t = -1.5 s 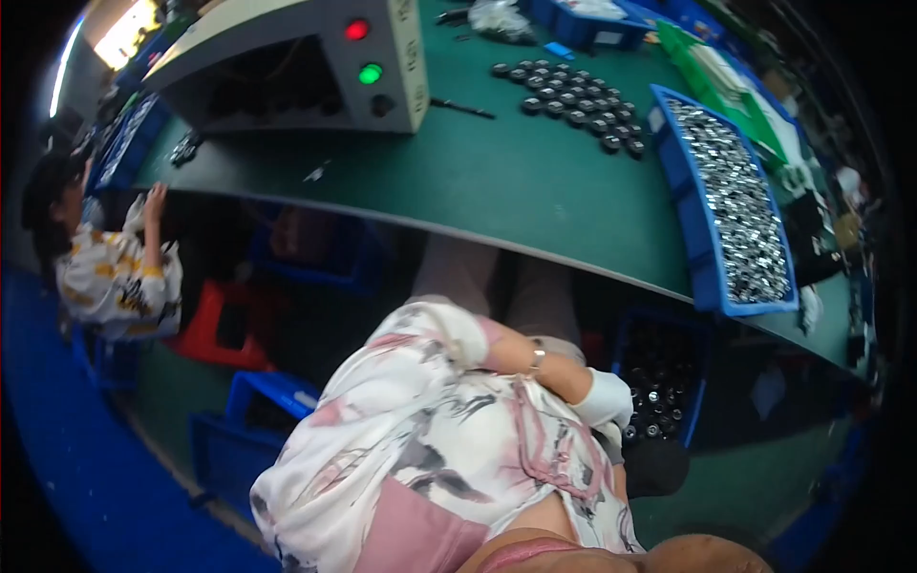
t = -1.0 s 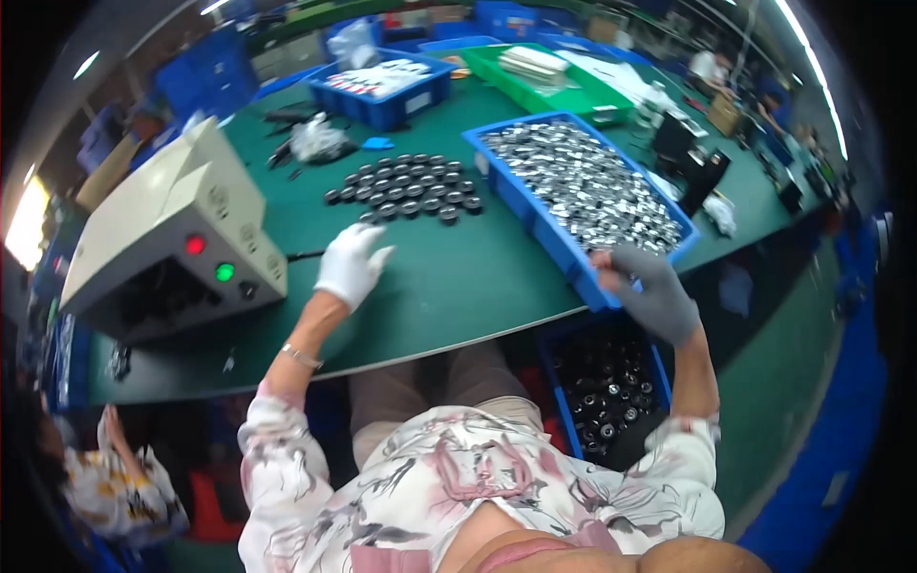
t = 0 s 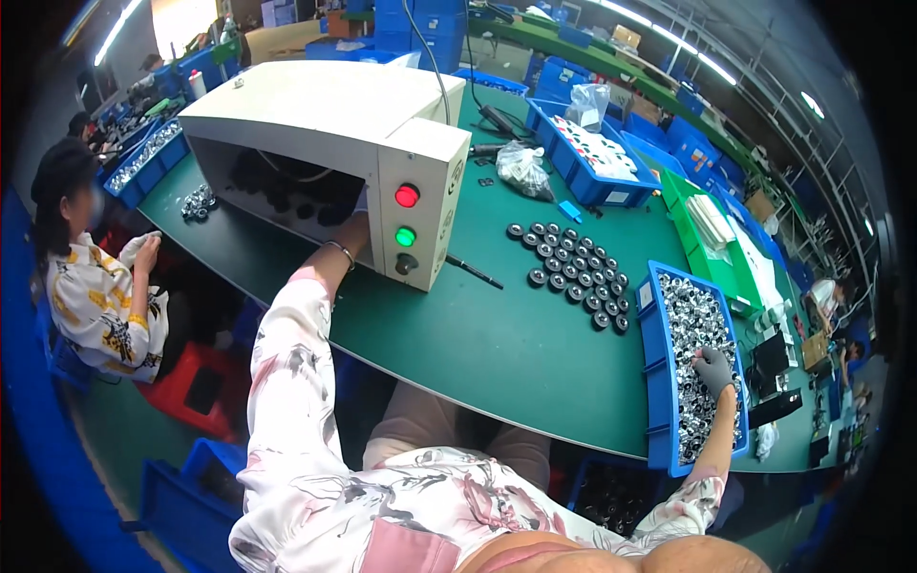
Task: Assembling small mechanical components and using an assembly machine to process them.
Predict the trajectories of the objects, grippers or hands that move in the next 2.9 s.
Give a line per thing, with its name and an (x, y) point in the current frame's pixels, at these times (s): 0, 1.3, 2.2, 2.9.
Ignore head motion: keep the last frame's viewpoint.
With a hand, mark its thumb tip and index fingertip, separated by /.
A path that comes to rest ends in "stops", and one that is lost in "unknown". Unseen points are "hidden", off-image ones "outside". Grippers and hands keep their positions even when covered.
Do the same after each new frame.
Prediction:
black rubber toy tire: hidden (424, 316) (533, 356) (548, 374)
chrome wheel hub: hidden hidden (709, 348) (585, 387)
left hand: (389, 199)/(393, 190) (422, 328)/(427, 298) (530, 360)/(534, 331) (534, 358)/(546, 369)
right hand: (695, 361)/(699, 361) (696, 360)/(698, 354) (707, 348)/(707, 337) (586, 394)/(584, 377)

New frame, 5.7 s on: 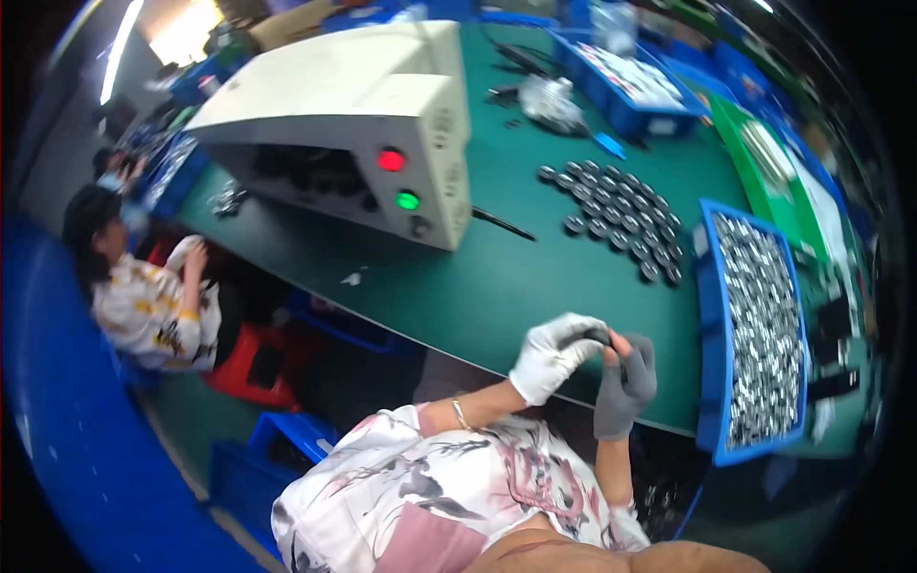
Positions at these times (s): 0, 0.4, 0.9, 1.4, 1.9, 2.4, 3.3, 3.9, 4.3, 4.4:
black rubber toy tire: (599, 338) (601, 335) (588, 331) (574, 331) (582, 336) (586, 341) (597, 353) (639, 344) (631, 348) (628, 348)
chrome wheel hub: hidden hidden (582, 334) (578, 336) (573, 338) (578, 341) (590, 352) (631, 344) (623, 347) (620, 347)
left hand: (594, 346)/(599, 330) (596, 347)/(604, 321) (584, 347)/(585, 327) (573, 338)/(575, 321) (578, 346)/(577, 309) (577, 338)/(585, 321) (589, 347)/(595, 355) (590, 346)/(599, 334) (623, 369)/(636, 324) (626, 367)/(639, 330)
right hand: (606, 348)/(611, 333) (609, 342)/(608, 330) (600, 342)/(600, 323) (588, 349)/(586, 326) (601, 339)/(592, 326) (581, 362)/(587, 327) (586, 368)/(598, 334) (661, 356)/(630, 322) (654, 349)/(611, 326) (653, 350)/(615, 329)

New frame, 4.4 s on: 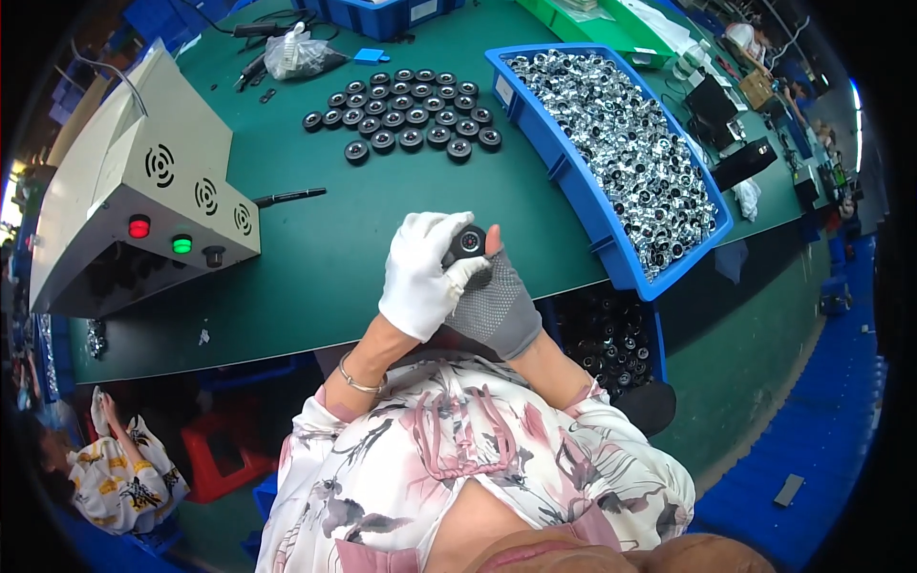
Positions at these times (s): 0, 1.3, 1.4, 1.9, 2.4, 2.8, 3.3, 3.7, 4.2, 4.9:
black rubber toy tire: (468, 242) (370, 139) (342, 134) stops
chrome wheel hub: (468, 242) hidden hidden (341, 133) stops
black rubber toy tire: hidden hidden hidden hidden hidden hidden (176, 268) (276, 290) (388, 258) (392, 263)
chrome wheel hub: hidden hidden hidden hidden hidden hidden (654, 162) (527, 211) (424, 251) (448, 252)
left hand: (480, 261)/(468, 218) (172, 265)/(162, 254) (174, 252)/(166, 239) (198, 250)/(190, 233) (198, 239)/(191, 223) (188, 226)/(182, 212) (174, 282)/(170, 258) (268, 305)/(266, 274) (378, 268)/(376, 240) (412, 272)/(382, 244)
right hand: (502, 227)/(444, 231) (374, 157)/(377, 131) (347, 145)/(350, 122) (359, 122)/(374, 99) (641, 153)/(648, 149) (645, 164)/(653, 152) (653, 168)/(651, 154) (538, 216)/(529, 205) (427, 252)/(420, 245) (445, 256)/(446, 244)

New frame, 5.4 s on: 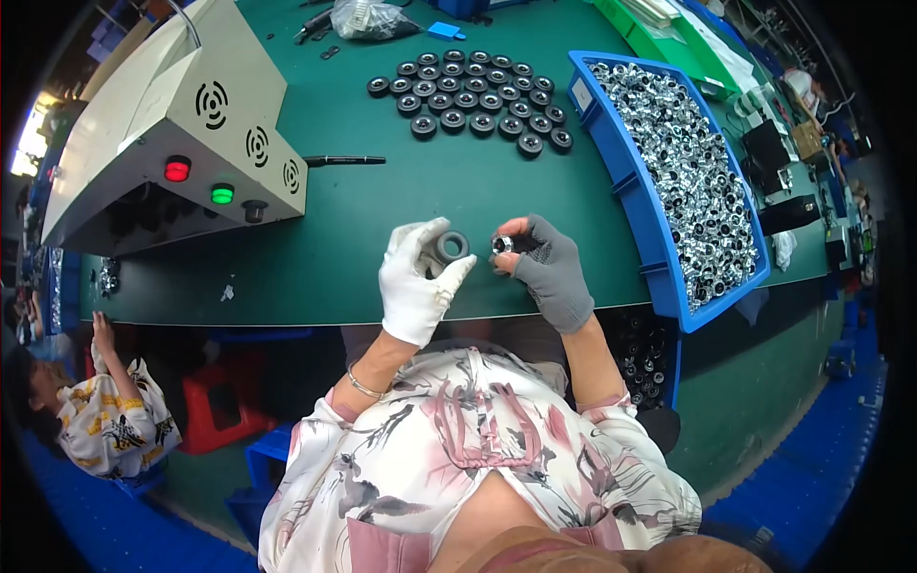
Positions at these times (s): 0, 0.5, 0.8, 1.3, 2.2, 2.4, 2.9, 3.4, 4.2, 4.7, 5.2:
black rubber toy tire: (451, 246) (460, 248) (470, 245) (479, 256) (490, 262) (483, 247) (473, 257) (479, 254) (469, 252) (465, 251) (479, 245)
chrome wheel hub: (503, 245) (483, 245) (480, 247) (481, 258) (489, 265) (487, 264) (483, 261) (479, 258) hidden hidden (478, 247)
left hand: (468, 262)/(442, 223) (475, 264)/(453, 222) (474, 259)/(466, 229) (478, 260)/(467, 221) (482, 264)/(480, 251) (475, 247)/(476, 235) (483, 258)/(473, 244) (483, 261)/(469, 232) (471, 258)/(464, 236) (470, 255)/(465, 239) (464, 251)/(476, 240)
right hand: (503, 256)/(503, 235) (489, 255)/(484, 236) (484, 261)/(486, 235) (490, 278)/(496, 240) (488, 273)/(500, 253) (483, 260)/(491, 243) (488, 277)/(486, 245) (499, 263)/(488, 238) (493, 256)/(479, 233) (490, 262)/(477, 232) (488, 264)/(480, 230)

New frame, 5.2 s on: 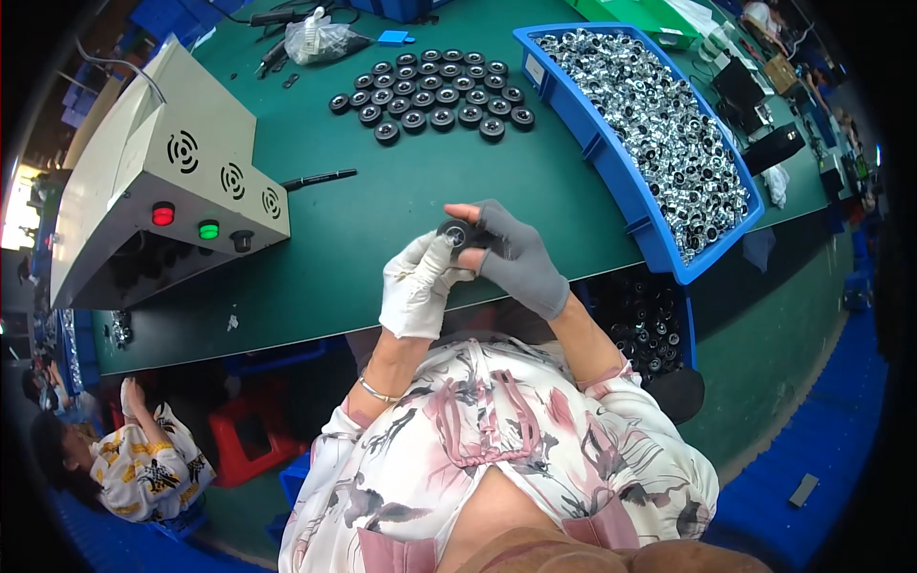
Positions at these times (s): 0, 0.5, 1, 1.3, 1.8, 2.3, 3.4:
black rubber toy tire: (456, 235) (465, 236) (489, 230) (527, 194) (524, 165) (530, 188) (521, 132)
chrome wheel hub: (456, 236) (463, 236) (489, 228) (526, 190) (523, 163) (530, 186) (521, 130)
left hand: (441, 243)/(452, 230) (445, 241)/(463, 236) (416, 303)/(464, 321) (332, 559)/(360, 532) (328, 527)/(306, 504) (435, 402)/(456, 386) (218, 246)/(204, 237)
right hand: (465, 251)/(453, 220) (468, 259)/(458, 216) (507, 242)/(475, 207) (513, 205)/(522, 180) (521, 180)/(531, 155) (523, 199)/(532, 173) (532, 141)/(552, 123)

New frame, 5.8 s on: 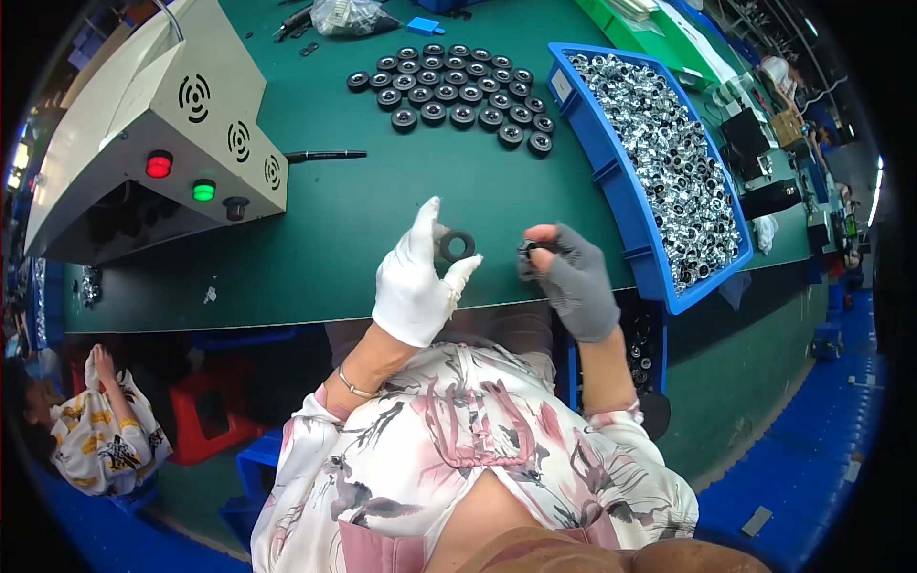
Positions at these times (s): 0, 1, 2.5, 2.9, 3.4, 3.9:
black rubber toy tire: (457, 246) (474, 240) (467, 232) (472, 240) (471, 235) (473, 232)
chrome wheel hub: (527, 251) (479, 245) hidden (464, 245) hidden hidden
left hand: (470, 258)/(432, 203) (461, 239)/(476, 223) (446, 236)/(466, 225) (462, 245)/(462, 224) (458, 234)/(460, 218) (463, 227)/(469, 216)
right hand: (541, 253)/(533, 234) (485, 259)/(494, 242) (483, 260)/(492, 247) (477, 257)/(482, 230) (474, 250)/(482, 235) (480, 252)/(494, 226)

